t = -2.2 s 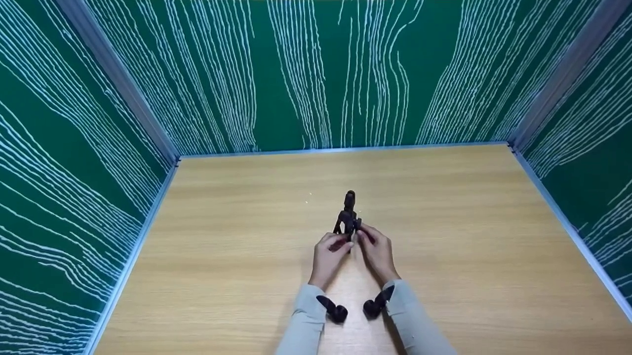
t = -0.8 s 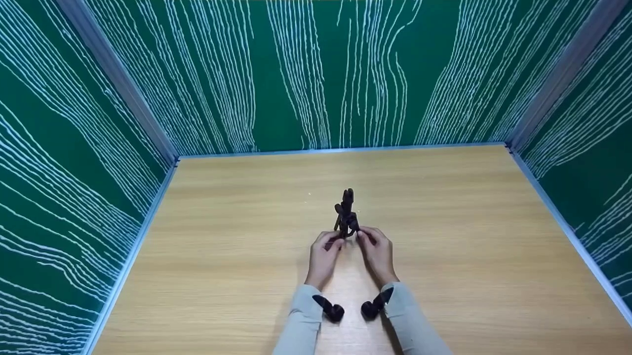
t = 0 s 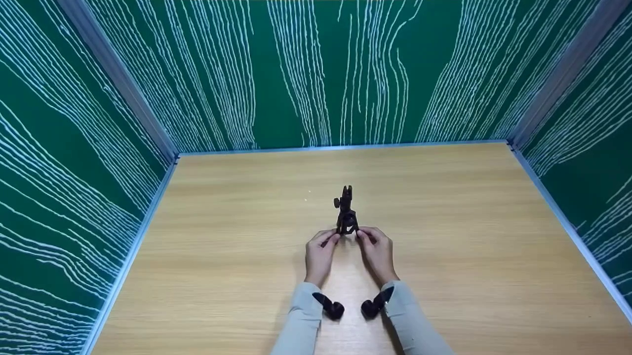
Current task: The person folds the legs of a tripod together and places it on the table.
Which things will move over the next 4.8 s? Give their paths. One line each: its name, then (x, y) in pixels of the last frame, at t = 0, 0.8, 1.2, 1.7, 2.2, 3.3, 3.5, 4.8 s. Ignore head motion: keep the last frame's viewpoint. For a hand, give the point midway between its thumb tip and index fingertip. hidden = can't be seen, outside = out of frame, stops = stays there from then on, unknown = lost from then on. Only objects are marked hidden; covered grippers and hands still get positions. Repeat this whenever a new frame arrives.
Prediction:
right hand: (370, 228) (369, 229) (368, 229) (367, 229) (366, 230) (363, 236) (362, 237) (359, 241)

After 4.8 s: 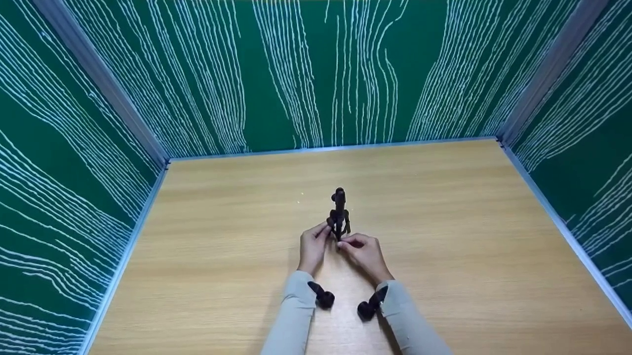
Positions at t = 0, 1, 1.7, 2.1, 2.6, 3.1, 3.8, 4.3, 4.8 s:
left hand: (344, 222) (347, 231) (353, 236) (350, 234) (348, 231) stops
right hand: (352, 242) (366, 225) (363, 226) stops

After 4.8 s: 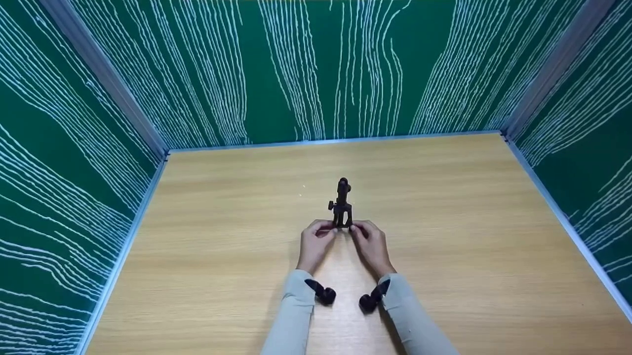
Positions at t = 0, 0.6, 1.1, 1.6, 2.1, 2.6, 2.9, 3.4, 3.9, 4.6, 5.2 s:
small black tripod: (342, 205) (341, 206) (341, 206) (342, 206) (343, 206) (343, 206) (343, 206) (344, 204) (341, 200) (340, 209) (334, 216)
left hand: (349, 225) (349, 224) (347, 213) (348, 191) (360, 180) (362, 180) (362, 179) (362, 177) (345, 177) (325, 199) (320, 211)
right hand: (363, 223) (361, 222) (361, 222) (361, 222) (361, 222) (359, 222) (359, 222) (360, 220) (373, 212) stops

